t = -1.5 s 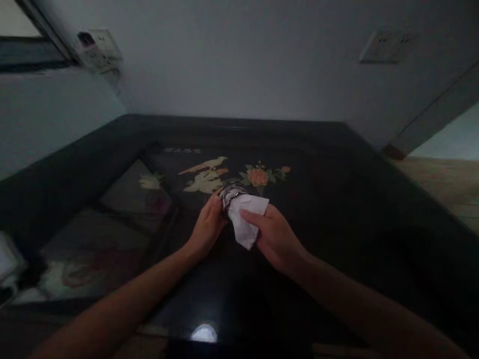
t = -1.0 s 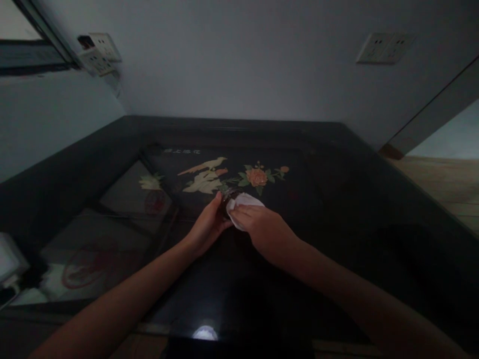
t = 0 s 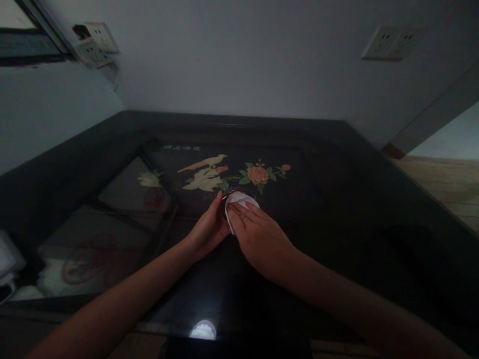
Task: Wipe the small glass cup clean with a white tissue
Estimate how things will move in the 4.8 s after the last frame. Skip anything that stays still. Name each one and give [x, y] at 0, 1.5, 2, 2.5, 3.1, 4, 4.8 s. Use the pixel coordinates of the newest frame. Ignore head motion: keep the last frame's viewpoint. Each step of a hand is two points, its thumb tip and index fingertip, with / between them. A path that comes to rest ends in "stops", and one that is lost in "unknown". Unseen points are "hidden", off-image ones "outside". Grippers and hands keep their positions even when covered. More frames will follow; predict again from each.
left hand: [224, 194]/[243, 192] [225, 196]/[240, 196] [224, 195]/[238, 192] [225, 196]/[241, 194] [224, 196]/[240, 195] [217, 191]/[232, 192] [222, 192]/[237, 195]
right hand: [235, 227]/[225, 210] [233, 223]/[226, 204] [235, 222]/[229, 204] [236, 220]/[232, 201] [239, 222]/[235, 202] [224, 222]/[222, 216] [231, 223]/[226, 214]

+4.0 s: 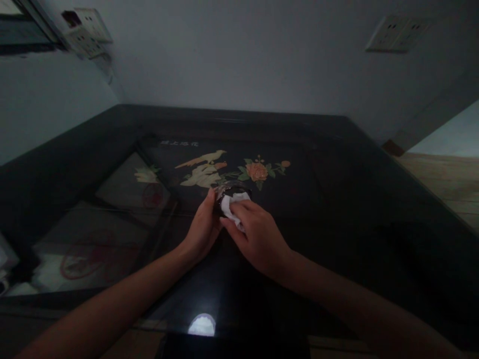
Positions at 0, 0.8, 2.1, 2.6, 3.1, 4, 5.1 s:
right hand: [222, 218]/[220, 212] [229, 220]/[224, 210] [232, 222]/[227, 212] [225, 227]/[218, 204] [233, 216]/[228, 197] [210, 237]/[214, 205] [234, 213]/[227, 198]

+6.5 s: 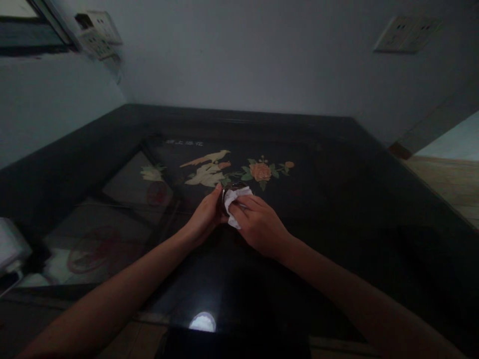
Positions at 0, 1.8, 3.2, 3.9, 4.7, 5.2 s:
small glass cup: [234, 200] hidden [228, 185] [240, 199] [245, 211] [247, 208]
white tissue: [237, 203] [241, 199] [258, 201] [277, 206] [280, 202] [266, 192]
right hand: [231, 216]/[224, 205] [237, 210]/[231, 195] [265, 188]/[255, 189] [281, 202]/[280, 189] stops

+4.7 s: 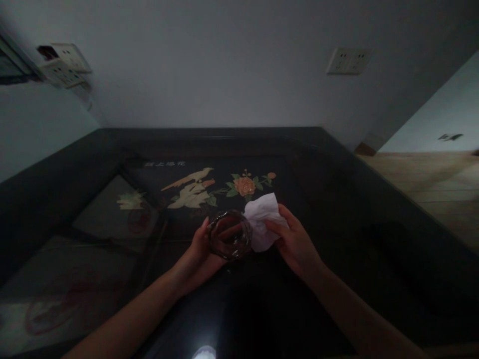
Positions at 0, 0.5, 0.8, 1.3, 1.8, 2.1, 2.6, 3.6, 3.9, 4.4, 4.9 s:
small glass cup: [229, 235] [231, 231] [232, 234] [237, 243] [255, 225] [255, 225] [252, 225] [248, 238] [242, 234] [250, 238] [251, 233]
white tissue: [263, 220] [248, 211] [236, 202] [236, 211] [228, 209] [223, 214] [217, 218] [240, 243] [225, 228] [240, 247] [237, 237]
left hand: [211, 216]/[236, 220] [215, 219]/[236, 217] [228, 243]/[236, 216] [237, 261]/[241, 219] [223, 223]/[218, 200] [226, 231]/[218, 229] [220, 224]/[217, 214] [237, 260]/[241, 222] [221, 243]/[226, 211] [237, 261]/[238, 228] [232, 250]/[235, 218]
right hand: [264, 221]/[263, 208] [262, 218]/[261, 208] [266, 217]/[257, 213] [249, 246]/[240, 223] [268, 213]/[257, 217] [270, 213]/[258, 215] [268, 215]/[253, 217] [244, 240]/[237, 234] [254, 238]/[239, 229] [252, 244]/[239, 228] [254, 233]/[243, 226]

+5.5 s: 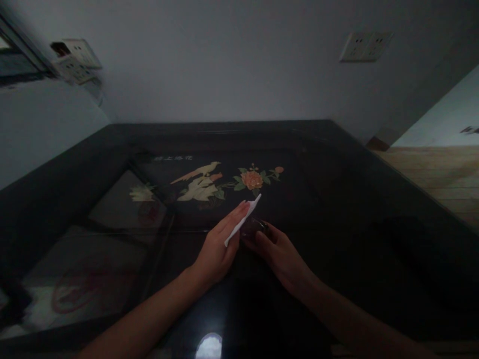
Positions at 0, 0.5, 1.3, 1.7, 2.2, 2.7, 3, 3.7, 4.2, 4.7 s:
small glass cup: [253, 230] [254, 228] [256, 225] [264, 225] [256, 222] [254, 228] [260, 222] [248, 231] [256, 223] [250, 231]
white tissue: [242, 220] [252, 235] [230, 218] [248, 231] [227, 216] [231, 218] [229, 216] [225, 217] stops
left hand: [238, 232]/[251, 208] [250, 256]/[262, 225] [228, 228]/[238, 208] [249, 256]/[256, 220] [228, 225]/[235, 211] [230, 227]/[239, 211] [231, 222]/[238, 212] [224, 215]/[236, 215] [231, 227]/[237, 216] [225, 224]/[237, 219]
right hand: [252, 233]/[249, 222] [255, 234]/[250, 220] [254, 244]/[256, 212] [255, 236]/[258, 210] [251, 244]/[259, 208] [248, 247]/[258, 207] [253, 238]/[263, 205] [242, 258]/[256, 209] [249, 246]/[265, 201] [244, 257]/[258, 207]

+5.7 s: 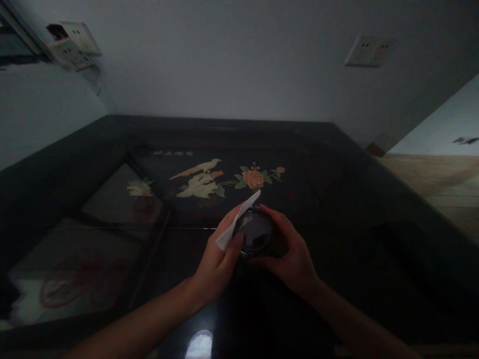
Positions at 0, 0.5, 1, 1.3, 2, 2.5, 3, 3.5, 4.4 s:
small glass cup: [254, 231] [264, 221] [252, 231] [251, 221] [251, 218] [264, 215] [265, 216] [253, 231] [253, 231]
white tissue: [237, 221] [240, 222] [235, 214] [232, 219] [234, 225] [241, 230] [238, 228] [229, 221] [233, 224]
left hand: [240, 232]/[247, 206] [238, 232]/[246, 203] [231, 222]/[241, 208] [230, 217]/[240, 215] [234, 221]/[242, 217] [239, 232]/[243, 213] [236, 233]/[243, 216] [226, 220]/[239, 213] [236, 231]/[239, 210]
right hand: [247, 258]/[259, 208] [255, 245]/[271, 199] [246, 261]/[262, 203] [252, 240]/[266, 204] [251, 233]/[262, 202] [253, 233]/[271, 200] [254, 235]/[273, 197] [246, 258]/[260, 207] [244, 253]/[260, 208]

